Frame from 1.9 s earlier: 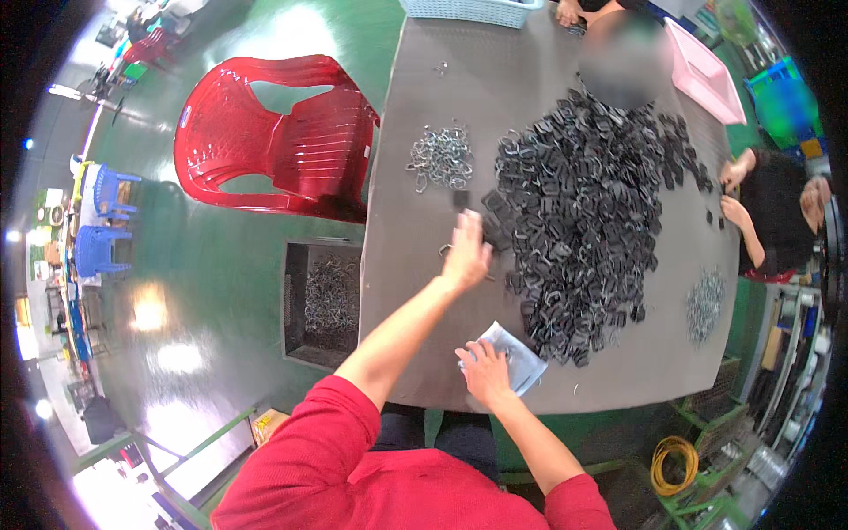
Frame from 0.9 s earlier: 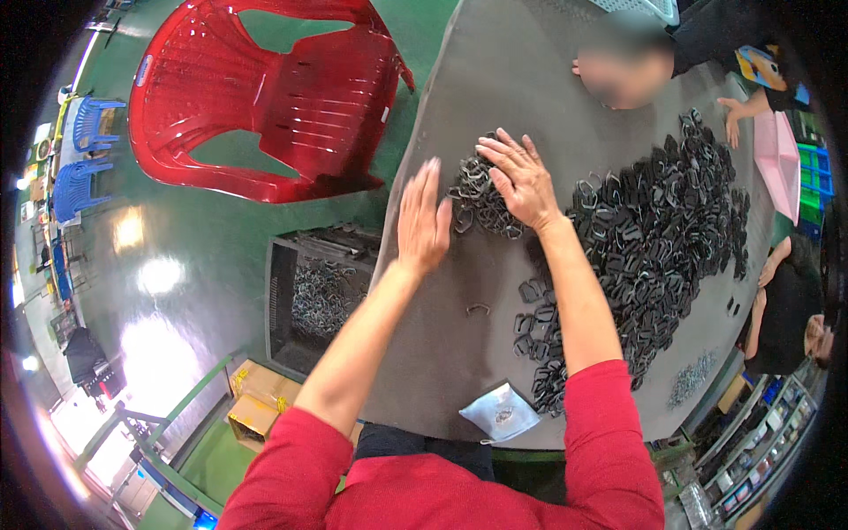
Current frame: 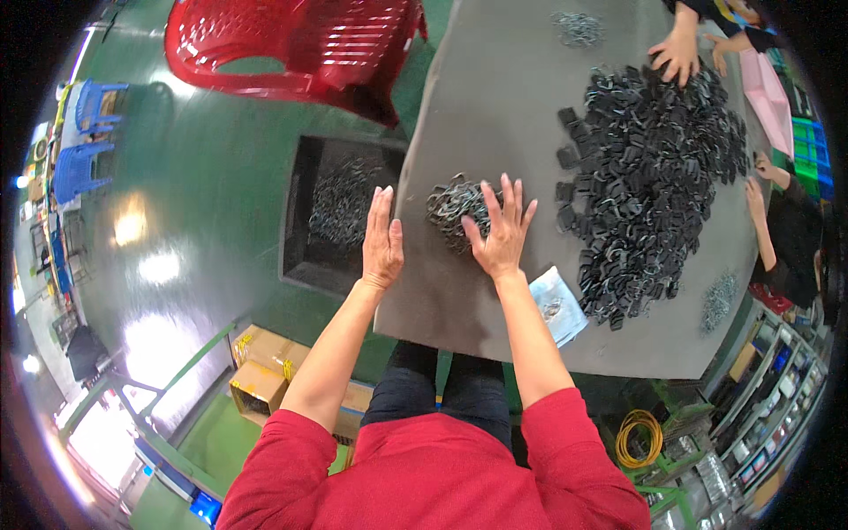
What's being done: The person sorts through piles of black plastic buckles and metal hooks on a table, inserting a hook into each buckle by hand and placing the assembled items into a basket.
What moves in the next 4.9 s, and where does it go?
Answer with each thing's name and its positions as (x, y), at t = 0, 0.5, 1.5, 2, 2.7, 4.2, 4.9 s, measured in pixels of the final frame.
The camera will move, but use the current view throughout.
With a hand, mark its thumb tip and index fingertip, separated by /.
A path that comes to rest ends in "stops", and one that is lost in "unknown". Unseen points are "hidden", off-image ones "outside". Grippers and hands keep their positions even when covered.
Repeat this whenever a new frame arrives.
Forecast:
pile of metal hooks: (458, 209) (330, 214) hidden hidden hidden hidden hidden
small pile of metal hooks: (578, 29) (578, 29) (520, 63) (334, 211) hidden hidden hidden
heap of black plastic buckles: (647, 179) (647, 179) (647, 179) (647, 179) (643, 180) (662, 148) (629, 136)
left hand: (396, 220)/(388, 189) (346, 286)/(338, 262) (421, 259)/(412, 225) (342, 284)/(325, 259) (573, 319)/(595, 266) (669, 210)/(684, 202) (662, 194)/(679, 192)
right hand: (468, 217)/(484, 186) (338, 227)/(336, 197) (504, 76)/(504, 64) (317, 252)/(320, 225) (582, 321)/(626, 312) (706, 219)/(722, 204) (684, 189)/(712, 178)

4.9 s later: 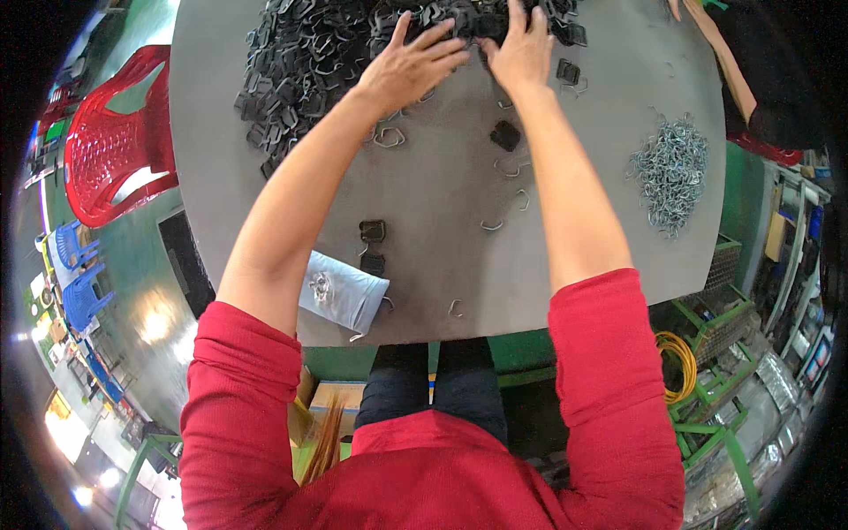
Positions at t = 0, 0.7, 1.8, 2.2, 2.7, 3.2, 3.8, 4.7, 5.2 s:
light blue pouch: (342, 291) (321, 266) (290, 256) (290, 256) (290, 256) (290, 256) (290, 256) (290, 256) (267, 267)
large pile of metal hooks: (670, 174) (670, 174) (681, 186) (659, 211) (636, 262) (409, 297) (136, 275) hidden hidden
heap of black plastic buckles: (384, 40) (408, 3) stops
left hand: (442, 72)/(468, 51) (292, 230)/(290, 229) (671, 161)/(677, 140) (651, 183)/(655, 173) (614, 235)/(613, 207) (357, 254)/(345, 196) (123, 275)/(119, 260) (219, 284)/(217, 266) (243, 274)/(218, 264)
right hand: (489, 42)/outside (396, 176)/(378, 153) (682, 188)/(691, 175) (667, 205)/(662, 191) (647, 234)/(635, 209) (451, 184)/(416, 151) (129, 238)/(131, 235) (276, 164)/(274, 125) (670, 144)/(685, 136)

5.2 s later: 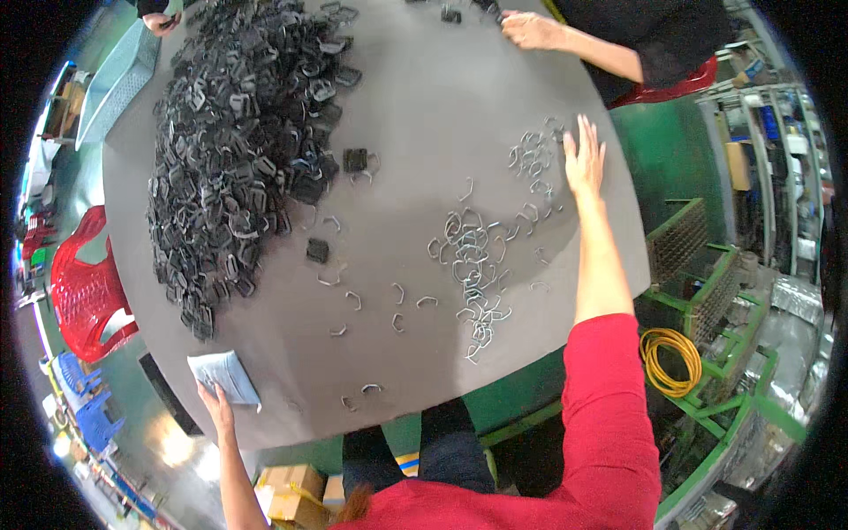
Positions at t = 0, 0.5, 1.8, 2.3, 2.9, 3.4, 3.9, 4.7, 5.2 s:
light blue pouch: (225, 378) (226, 375) hidden (225, 372) (217, 415) (223, 458) (223, 474) (227, 471) (228, 468)
loose metal hooks: (480, 258) (451, 292) (396, 298) (407, 294) (407, 294) (311, 312) (201, 396) (205, 355) (163, 377)
right hand: (564, 136)/(580, 117) (384, 302)/(369, 264) (348, 296)/(337, 265) (559, 237)/(576, 219) (349, 318)/(343, 287) (291, 319)/(286, 291) (217, 384)/(203, 367) (208, 357)/(201, 335) (180, 398)/(166, 383)

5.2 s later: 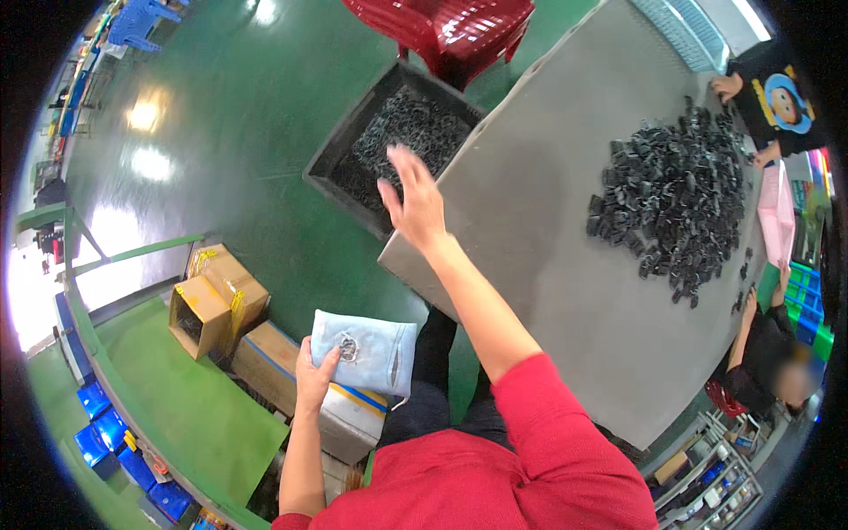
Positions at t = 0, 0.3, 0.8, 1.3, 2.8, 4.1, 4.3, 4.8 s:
light blue pouch: (363, 352) (364, 352) (447, 316) (527, 342) stops
black plastic buckles: hidden hidden hidden hidden (533, 271) (604, 351) (613, 398) (618, 362)
black plastic buckles: hidden hidden hidden hidden hidden (553, 264) (612, 375) (642, 362)
left hand: (335, 349)/(327, 338) (345, 323)/(338, 305) (330, 282)/(343, 265) (318, 270)/(327, 260) (492, 185)/(502, 171) (575, 302)/(574, 286) (626, 389)/(626, 378) (490, 160)/(484, 137)
right hand: (380, 185)/(393, 151) (419, 356)/(436, 318) (442, 327)/(445, 314) (556, 398)/(582, 412) (537, 270)/(553, 257) (602, 330)/(606, 335) (613, 383)/(616, 388) (566, 278)/(581, 277)

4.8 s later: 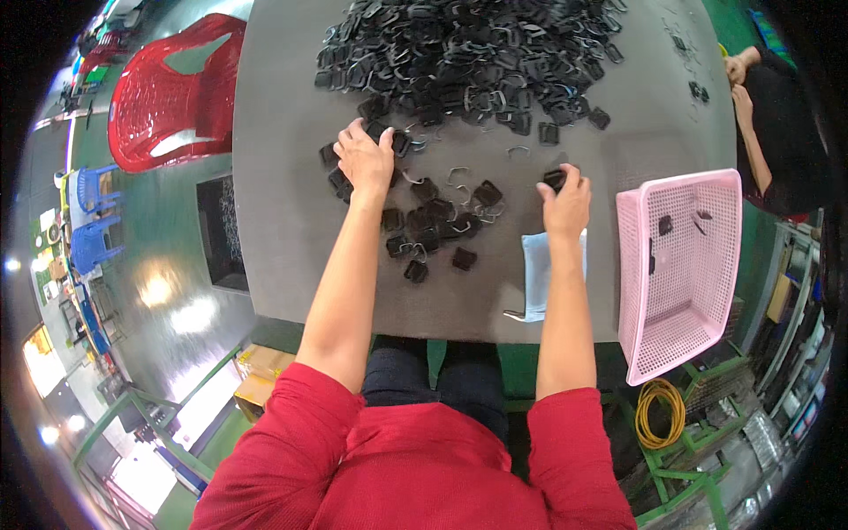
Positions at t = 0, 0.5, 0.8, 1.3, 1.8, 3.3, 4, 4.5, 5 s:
black plastic buckles: (555, 179) (402, 142) (417, 142) (355, 163) (407, 149) hidden hidden hidden hidden
black plastic buckles: (371, 135) (326, 142) (362, 112) (336, 158) (330, 170) hidden hidden hidden hidden
black plastic buckles: hidden hidden hidden hidden hidden (430, 203) (419, 223) (406, 226) (558, 204)
black plastic buckles: hidden hidden hidden hidden hidden (463, 221) (506, 231) (481, 230) (563, 225)
left hand: (391, 131)/(370, 117) (329, 118)/(336, 115) (372, 114)/(363, 109) (343, 155)/(329, 150) (341, 176)/(324, 161) (430, 204)/(418, 196) (420, 228)/(405, 214) (421, 214)/(420, 211) (573, 210)/(565, 203)
right hand: (550, 181)/(563, 168) (400, 145)/(415, 134) (416, 144)/(426, 140) (358, 163)/(372, 153) (411, 153)/(426, 145) (456, 226)/(459, 211) (502, 213)/(500, 210) (484, 239)/(494, 240) (567, 232)/(564, 236)

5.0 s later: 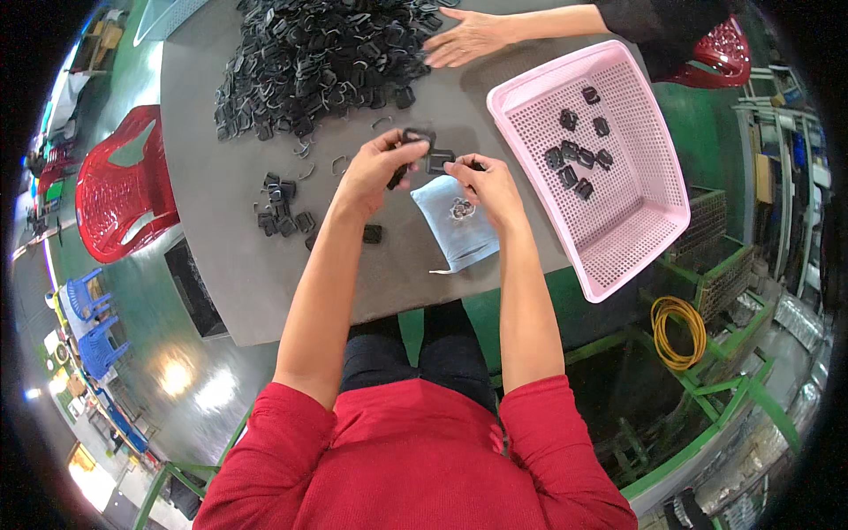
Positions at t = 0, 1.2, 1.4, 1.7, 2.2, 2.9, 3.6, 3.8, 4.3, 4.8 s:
black plastic buckles: hidden (293, 247) (273, 233) (281, 192) (281, 178) (274, 220) (285, 204) (283, 222) (279, 234) (298, 243)
black plastic buckles: hidden (310, 220) (311, 218) (324, 188) (303, 180) (294, 188) hidden hidden hidden hidden
metal hook: hidden hidden hidden hidden hidden (307, 221) (307, 221) (318, 215) (310, 173) hidden
left hand: (426, 141)/(424, 139) (299, 245)/(296, 240) (264, 215)/(273, 218) (284, 188)/(280, 190) (282, 177)/(271, 175) (277, 217)/(268, 217) (284, 203)/(285, 195) (279, 210)/(284, 204) (284, 222)/(293, 220) (303, 240)/(296, 239)
right hand: (448, 167)/(450, 172) (357, 223)/(361, 212) (317, 221)/(315, 205) (309, 192)/(318, 184) (310, 191)/(315, 180) (278, 174)/(288, 175) (307, 198)/(319, 195) (323, 213)/(337, 215) (315, 193)/(329, 195) (299, 219)/(303, 199)

